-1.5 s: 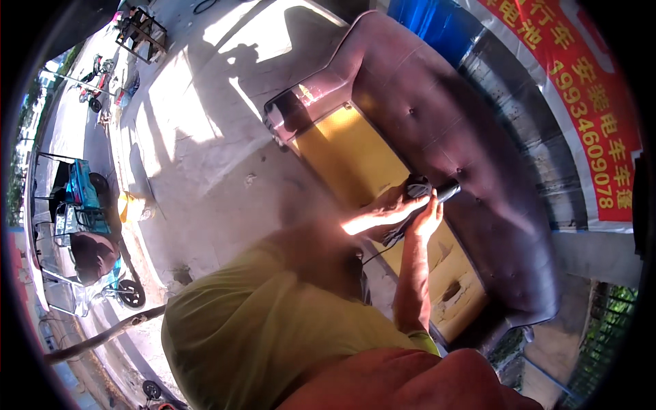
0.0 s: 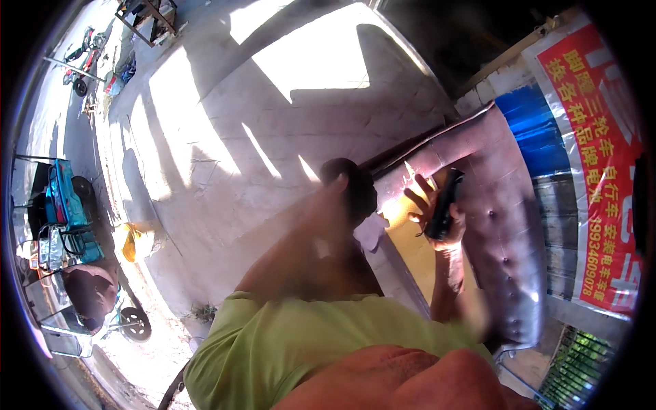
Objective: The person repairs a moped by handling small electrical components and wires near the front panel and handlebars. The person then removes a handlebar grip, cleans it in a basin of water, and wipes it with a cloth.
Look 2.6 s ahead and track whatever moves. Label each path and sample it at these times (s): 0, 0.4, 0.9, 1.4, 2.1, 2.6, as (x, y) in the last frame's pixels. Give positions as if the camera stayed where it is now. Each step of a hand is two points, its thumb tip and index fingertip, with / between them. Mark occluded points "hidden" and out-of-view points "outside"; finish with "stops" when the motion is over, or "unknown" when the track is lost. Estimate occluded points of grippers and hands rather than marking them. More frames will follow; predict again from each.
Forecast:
black handlebar grip: (444, 205) (342, 131) (528, 152) (485, 125) (447, 43) (494, 18)
black cloth: (352, 192) (324, 126) (436, 165) (490, 162) stops
left hand: (347, 179)/(359, 180) (318, 69)/(326, 74) (288, 55)/(288, 61) (256, 47)/(256, 50) outside outside
right hand: (460, 208)/(437, 196) (338, 141)/(336, 127) (522, 149)/(515, 154) (483, 119)/(477, 128) (440, 38)/(438, 39) (487, 10)/(493, 18)

